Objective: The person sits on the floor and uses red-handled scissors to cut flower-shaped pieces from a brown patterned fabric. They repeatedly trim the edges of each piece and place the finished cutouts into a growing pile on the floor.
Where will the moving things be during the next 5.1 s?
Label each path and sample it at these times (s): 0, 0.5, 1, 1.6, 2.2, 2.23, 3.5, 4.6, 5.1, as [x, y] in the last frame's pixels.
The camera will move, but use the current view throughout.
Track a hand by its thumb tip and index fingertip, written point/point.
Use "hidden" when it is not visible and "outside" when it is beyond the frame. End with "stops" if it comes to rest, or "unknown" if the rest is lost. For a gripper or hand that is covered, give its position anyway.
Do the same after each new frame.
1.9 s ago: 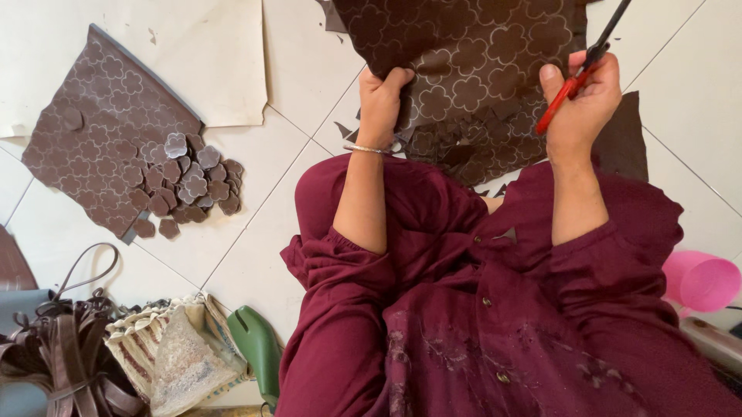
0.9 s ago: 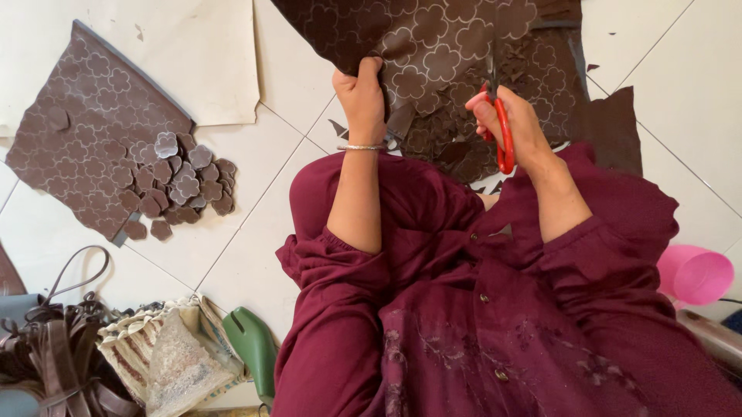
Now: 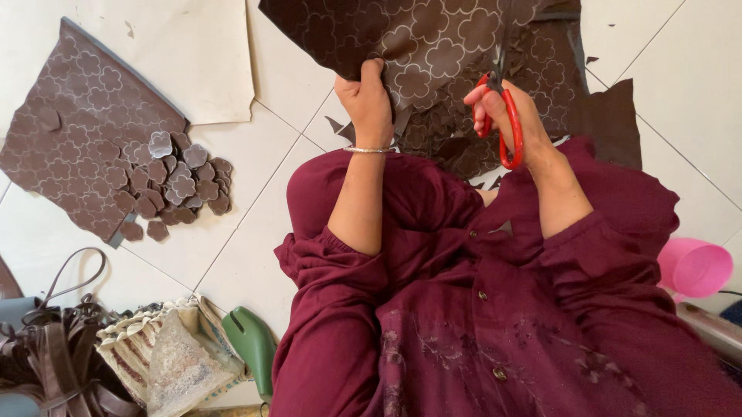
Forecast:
red-handled scissors: [497, 87] [503, 84] [507, 82] [513, 79] [518, 81] [518, 81] [511, 87] stops
brown flower-patterned fabric sheet: [394, 41] [396, 44] [395, 42] [392, 39] [388, 41] [388, 42] [399, 45] [398, 53] [404, 55]
left hand: [375, 56]/[379, 60] [377, 60]/[383, 65] [376, 61]/[381, 64] [370, 59]/[373, 64] [361, 56]/[364, 57] [361, 56]/[364, 58] [368, 60]/[370, 66] [377, 72]/[378, 72] [379, 75]/[383, 83]
right hand: [489, 90]/[472, 102] [498, 88]/[482, 109] [502, 87]/[489, 109] [501, 85]/[500, 111] [505, 90]/[510, 114] [505, 91]/[511, 114] [509, 98]/[499, 118] [506, 91]/[491, 118] [511, 93]/[492, 116]

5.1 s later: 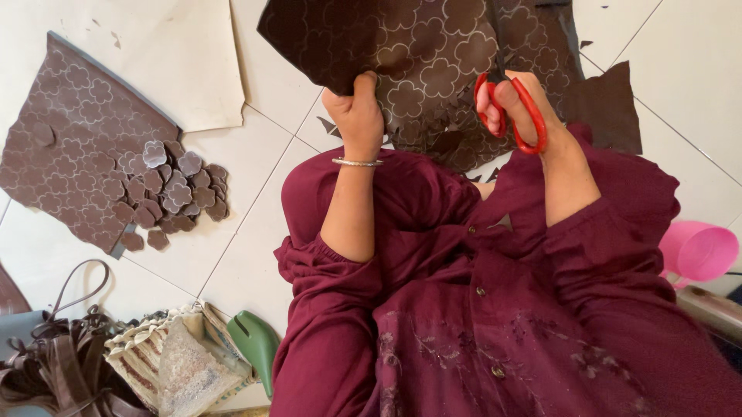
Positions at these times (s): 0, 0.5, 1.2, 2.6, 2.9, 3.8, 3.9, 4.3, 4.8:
red-handled scissors: [501, 81] [497, 87] [501, 89] [507, 84] [509, 82] [515, 84] [515, 86] [521, 95] [522, 95]
brown flower-patterned fabric sheet: [392, 51] [392, 53] [394, 53] [386, 52] [387, 51] [399, 55] [401, 53] [407, 57] [406, 57]
left hand: [368, 73]/[372, 81] [371, 76]/[375, 80] [379, 78]/[380, 82] [360, 77]/[364, 88] [361, 77]/[364, 86] [372, 81]/[373, 84] [372, 81]/[373, 84] [381, 85]/[383, 93] [381, 85]/[384, 94]
right hand: [502, 85]/[485, 108] [503, 84]/[477, 108] [501, 84]/[477, 106] [502, 92]/[489, 112] [503, 88]/[500, 115] [511, 92]/[498, 114] [512, 92]/[497, 113] [511, 88]/[495, 114] [506, 91]/[493, 103]

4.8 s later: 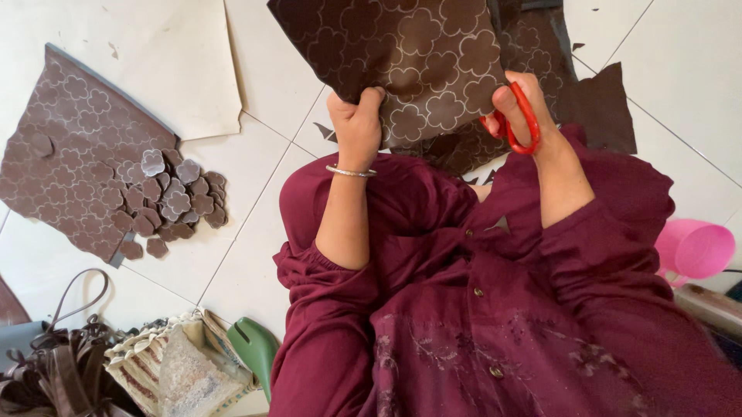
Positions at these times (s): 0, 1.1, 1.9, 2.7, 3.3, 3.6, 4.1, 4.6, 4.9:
red-handled scissors: [516, 97] [521, 96] [524, 95] [530, 92] [522, 93] [521, 93] [526, 81] [527, 81] [537, 82]
brown flower-patterned fabric sheet: [401, 63] [414, 64] [425, 64] [426, 65] [435, 65] [441, 68] [423, 64] [421, 66] [435, 71]
left hand: [377, 90]/[380, 99] [384, 95]/[387, 104] [394, 100]/[398, 111] [395, 103]/[398, 114] [404, 107]/[410, 109] [409, 108]/[415, 107] [393, 105]/[397, 107] [391, 104]/[396, 112] [399, 110]/[406, 112]
right hand: [501, 93]/[488, 106] [513, 96]/[490, 101] [512, 89]/[480, 88] [522, 92]/[488, 85] [510, 87]/[498, 90] [506, 89]/[500, 95] [515, 88]/[511, 93] [517, 94]/[509, 92] [532, 93]/[502, 81]

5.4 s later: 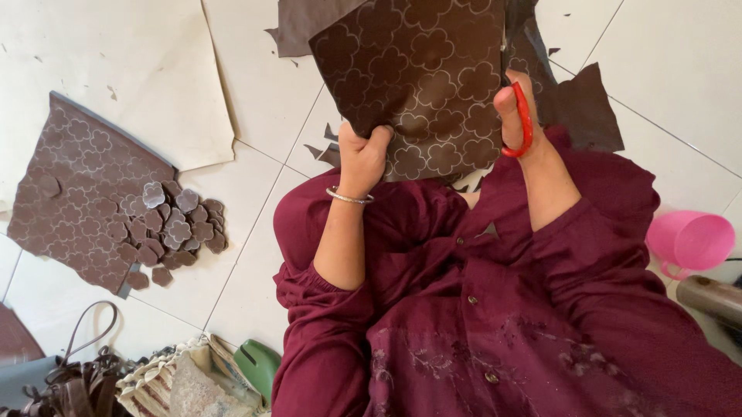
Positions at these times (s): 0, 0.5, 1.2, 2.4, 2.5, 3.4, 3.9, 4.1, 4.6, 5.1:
red-handled scissors: [514, 88] [513, 90] [507, 76] [508, 66] [505, 64] [443, 109] stops
brown flower-patterned fabric sheet: [417, 81] [425, 83] [415, 83] [419, 83] [403, 79] [351, 64] [352, 67] [353, 68] [348, 69] [347, 71]
left hand: [386, 128]/[391, 129] [390, 128]/[396, 125] [376, 126]/[378, 137] [366, 120]/[369, 128] [363, 117]/[366, 125] [337, 82]/[342, 91] stops
right hand: [506, 99]/[477, 85] [502, 99]/[485, 94] [513, 90]/[484, 105] [529, 67]/[489, 103] [521, 70]/[481, 95] [433, 121]/[426, 125] [439, 121]/[428, 130] [443, 121]/[431, 136] [456, 122]/[424, 141] [450, 125]/[424, 139]

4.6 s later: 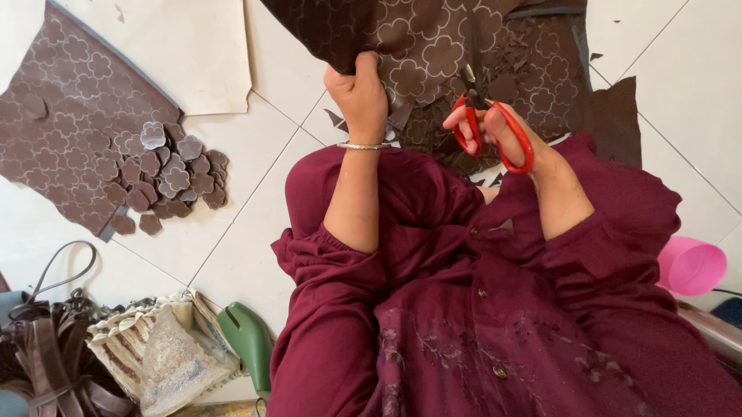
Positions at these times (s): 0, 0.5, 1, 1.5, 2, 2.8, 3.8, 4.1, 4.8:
red-handled scissors: [478, 102] [478, 101] [479, 99] [482, 97] [485, 100] [490, 102] [497, 105] [501, 105] [502, 92]
brown flower-patterned fabric sheet: [387, 37] [386, 39] [385, 39] [385, 38] [388, 42] [399, 46] [405, 51] stops
left hand: [369, 53]/[374, 63] [369, 54]/[375, 62] [369, 56]/[375, 64] [370, 57]/[376, 66] [377, 59]/[380, 67] [387, 63]/[388, 71] [397, 74]/[399, 83] [402, 76]/[403, 84] [395, 73]/[396, 85]
right hand: [495, 114]/[451, 129] [488, 115]/[451, 126] [495, 113]/[472, 133] [483, 109]/[476, 131] [491, 110]/[475, 129] [501, 109]/[473, 127] [505, 107]/[472, 124] [508, 106]/[474, 123] [505, 103]/[492, 118]

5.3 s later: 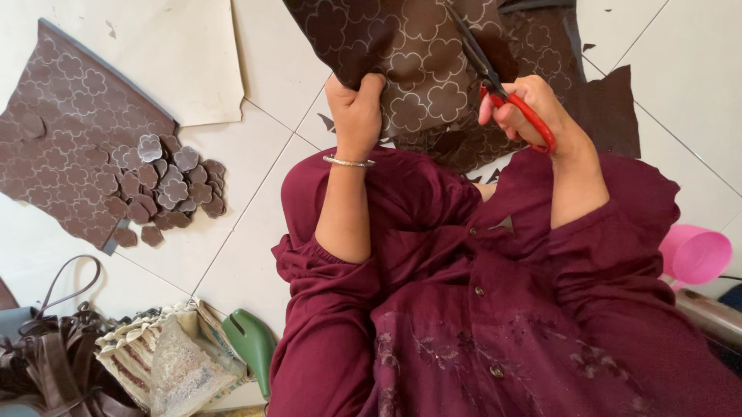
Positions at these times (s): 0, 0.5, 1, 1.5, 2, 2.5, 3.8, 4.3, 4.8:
red-handled scissors: [497, 90] [491, 89] [487, 92] [489, 90] [491, 89] [492, 92] [493, 103] [495, 105] [499, 103]
brown flower-patterned fabric sheet: [394, 53] [399, 55] [402, 55] [408, 54] [418, 55] stops
left hand: [377, 76]/[380, 83] [378, 76]/[380, 84] [378, 76]/[379, 88] [406, 70]/[395, 57] [412, 75]/[404, 63] [408, 77]/[403, 59] [418, 75]/[409, 76] [422, 77]/[414, 66] [424, 80]/[415, 62]
right hand: [495, 112]/[487, 123] [488, 113]/[475, 117] [501, 108]/[471, 119] [489, 104]/[477, 118] [484, 107]/[474, 111] [501, 113]/[478, 125] [497, 102]/[480, 133] stops

